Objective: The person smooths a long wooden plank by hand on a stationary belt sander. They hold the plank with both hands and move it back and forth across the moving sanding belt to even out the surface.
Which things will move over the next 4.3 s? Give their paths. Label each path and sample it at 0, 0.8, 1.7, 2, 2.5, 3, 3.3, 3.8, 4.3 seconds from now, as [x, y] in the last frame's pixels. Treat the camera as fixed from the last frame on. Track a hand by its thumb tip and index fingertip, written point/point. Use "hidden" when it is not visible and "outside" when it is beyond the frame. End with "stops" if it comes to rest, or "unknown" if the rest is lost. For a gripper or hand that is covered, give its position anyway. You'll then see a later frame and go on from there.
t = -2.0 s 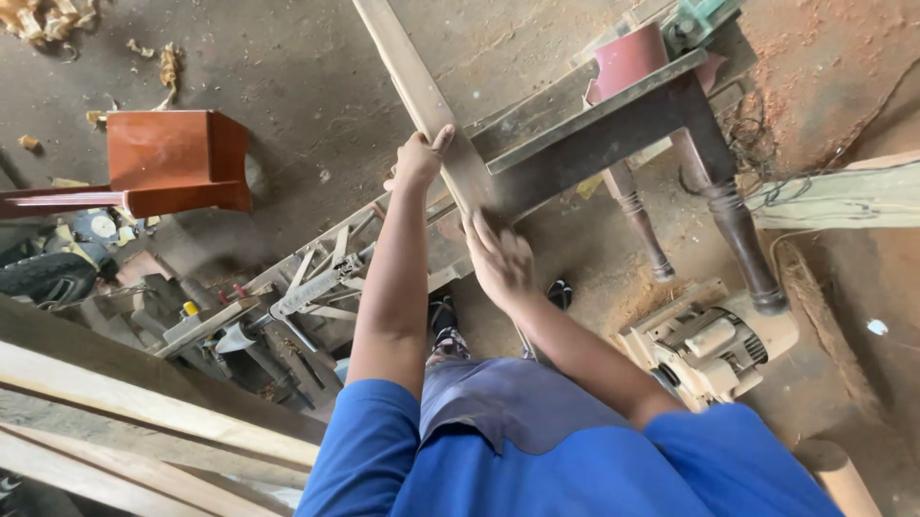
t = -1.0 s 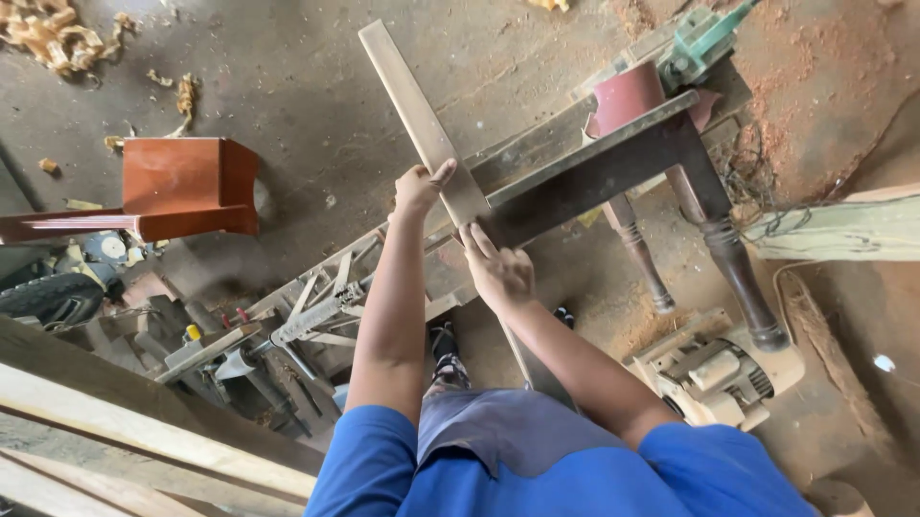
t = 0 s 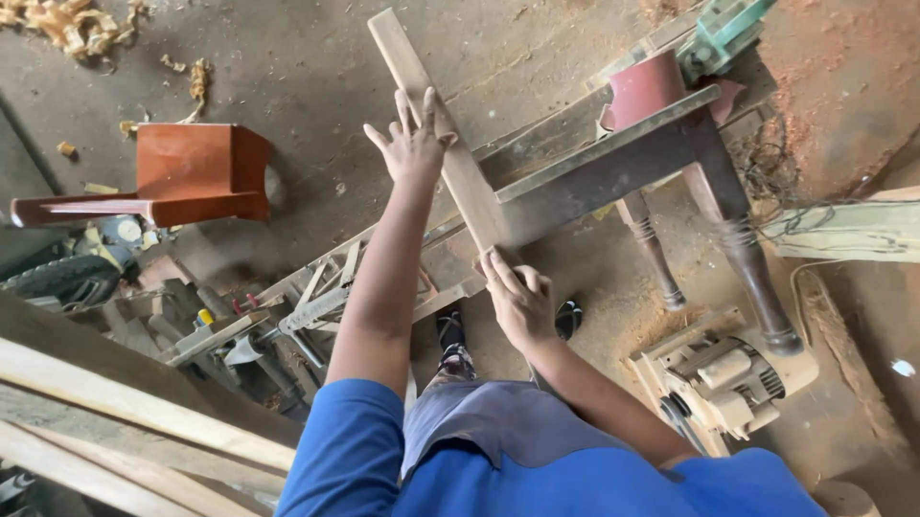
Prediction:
small piece of sandpaper: [496, 258] [470, 210] [534, 316] [607, 346] [504, 253] [506, 265] [486, 226] [463, 190] [465, 181]
left hand: [456, 137]/[430, 89] [439, 145]/[422, 94] [504, 225]/[476, 175] [494, 315]/[501, 302] [462, 176]/[453, 138] [465, 176]/[440, 134] [461, 182]/[437, 125] [462, 178]/[440, 117] [455, 153]/[437, 119]
right hand: [487, 278]/[481, 254] [457, 238]/[453, 206] [529, 326]/[522, 310] [610, 351]/[604, 341] [491, 274]/[489, 252] [497, 285]/[495, 264] [478, 248]/[477, 225] [468, 225]/[466, 197] [468, 206]/[466, 178]

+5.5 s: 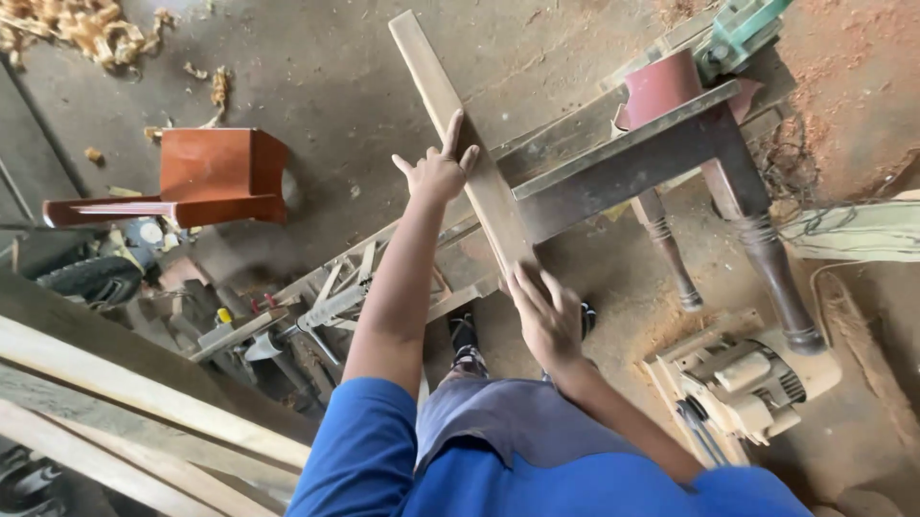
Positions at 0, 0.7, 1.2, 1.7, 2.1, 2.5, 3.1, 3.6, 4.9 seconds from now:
small piece of sandpaper: [523, 274] [549, 337] [543, 307] [514, 249] [579, 399] [539, 291] [521, 268] [545, 315] [541, 268]
left hand: [477, 145]/[461, 109] [475, 146]/[456, 110] [472, 142]/[444, 117] [491, 145]/[441, 126] [500, 155]/[442, 131] [506, 163]/[441, 146] [505, 160]/[441, 145] [504, 158]/[444, 144] [483, 160]/[441, 146]
right hand: [527, 292]/[508, 271] [548, 347]/[537, 324] [531, 320]/[530, 298] [512, 275]/[508, 247] [571, 419]/[569, 391] [537, 313]/[528, 290] [520, 300]/[514, 275] [533, 331]/[534, 311] [536, 297]/[541, 273]

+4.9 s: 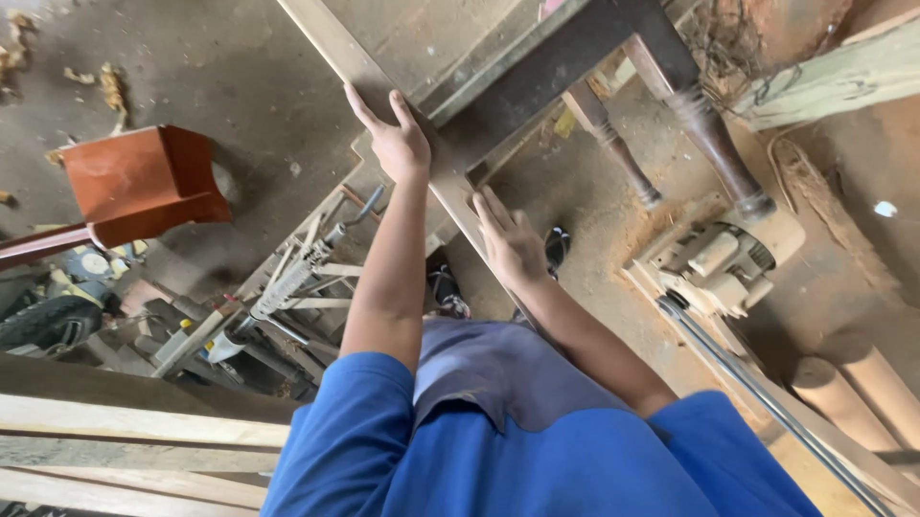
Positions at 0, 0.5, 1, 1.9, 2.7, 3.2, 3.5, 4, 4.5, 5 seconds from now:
small piece of sandpaper: [482, 200] [484, 240] [494, 256] [436, 172] [472, 217] [512, 260] [536, 298] [500, 245] [566, 339] [497, 242]
left hand: [393, 97]/[346, 93] [398, 100]/[351, 94] [399, 94]/[374, 58] [401, 98]/[373, 59] [403, 97]/[378, 62] [434, 132]/[395, 116] [435, 129]/[393, 115] [422, 135]/[388, 119] stops
right hand: [484, 231]/[482, 204] [486, 261]/[472, 240] [495, 282]/[483, 257] [440, 206]/[423, 176] [470, 243]/[465, 216] [512, 281]/[504, 259] [531, 320]/[527, 294] [502, 273]/[489, 248] [560, 360]/[556, 333] [491, 271]/[481, 242]

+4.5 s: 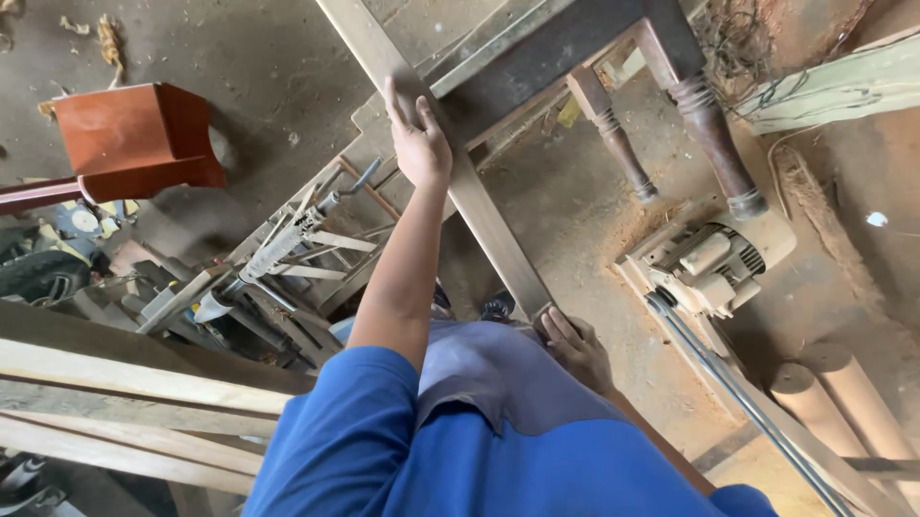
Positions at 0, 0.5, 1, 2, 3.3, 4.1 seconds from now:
small piece of sandpaper: [549, 320] [486, 219] [502, 256] [493, 219] [497, 236] [493, 226]
right hand: [541, 341]/[540, 314] [479, 249]/[471, 218] [498, 284]/[489, 258] [486, 245]/[487, 215] [486, 262]/[486, 231] [484, 256]/[486, 218]

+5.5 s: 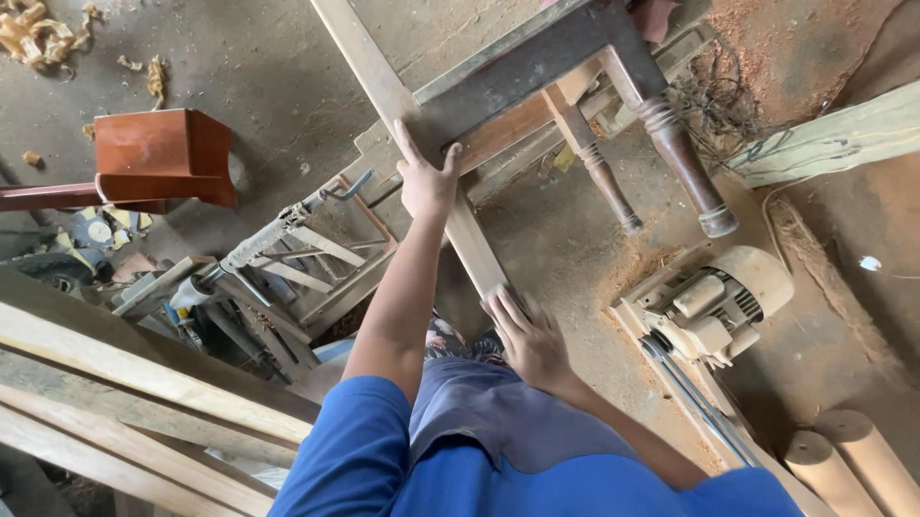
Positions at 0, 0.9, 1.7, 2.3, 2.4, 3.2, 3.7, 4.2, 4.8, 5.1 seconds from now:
small piece of sandpaper: [502, 302] [463, 206] [460, 192] [460, 196] [453, 186] [480, 264] [476, 232] [492, 295] [507, 321] [452, 223]
left hand: [457, 144]/[396, 121] [421, 148]/[393, 123] [415, 147]/[392, 121] [413, 148]/[391, 120] [412, 147]/[389, 120] [414, 150]/[396, 123] [411, 150]/[396, 124] [411, 151]/[396, 124] [418, 152]/[400, 124] [408, 146]/[397, 118]
right hand: [496, 325]/[489, 298] [456, 237]/[452, 203] [453, 216]/[446, 181] [458, 226]/[456, 192] [448, 217]/[443, 185] [470, 289]/[462, 260] [467, 252]/[465, 220] [493, 317]/[480, 295] [509, 344]/[493, 318] [445, 245]/[434, 219]

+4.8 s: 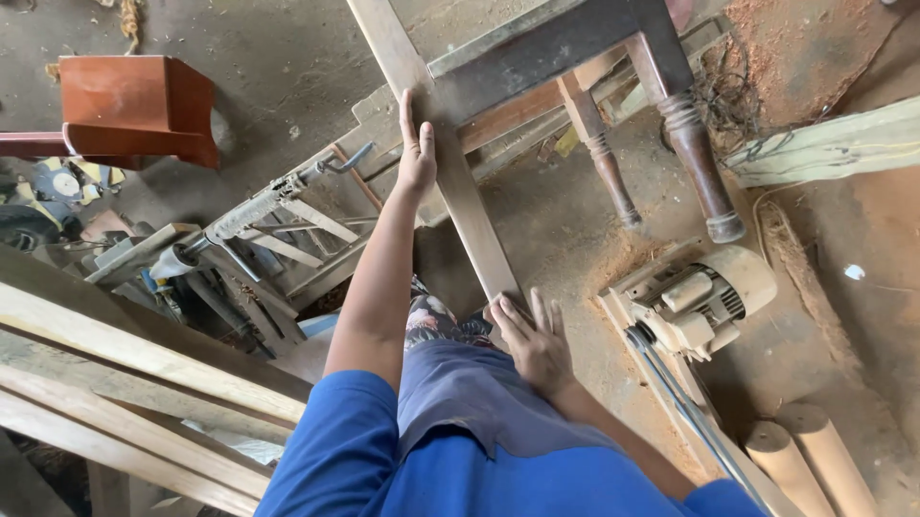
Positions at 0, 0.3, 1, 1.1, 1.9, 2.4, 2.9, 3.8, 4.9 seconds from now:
small piece of sandpaper: [506, 307] [457, 203] [449, 173] [427, 123] [411, 110] [495, 285] [487, 256] [499, 285] [461, 207]
left hand: [424, 124]/[406, 92] [414, 116]/[403, 85] [401, 104]/[410, 88] [401, 84]/[406, 65] [403, 49]/[400, 13] [421, 54]/[411, 18] [460, 131]/[425, 77] [454, 112]/[423, 74] [450, 104]/[424, 72]
right hand: [507, 330]/[493, 303] [448, 225]/[439, 198] [442, 200]/[435, 168] [423, 157]/[413, 122] [406, 135]/[408, 101] [485, 311]/[484, 278] [479, 276]/[470, 249] [499, 304]/[488, 278] [466, 233]/[445, 203]

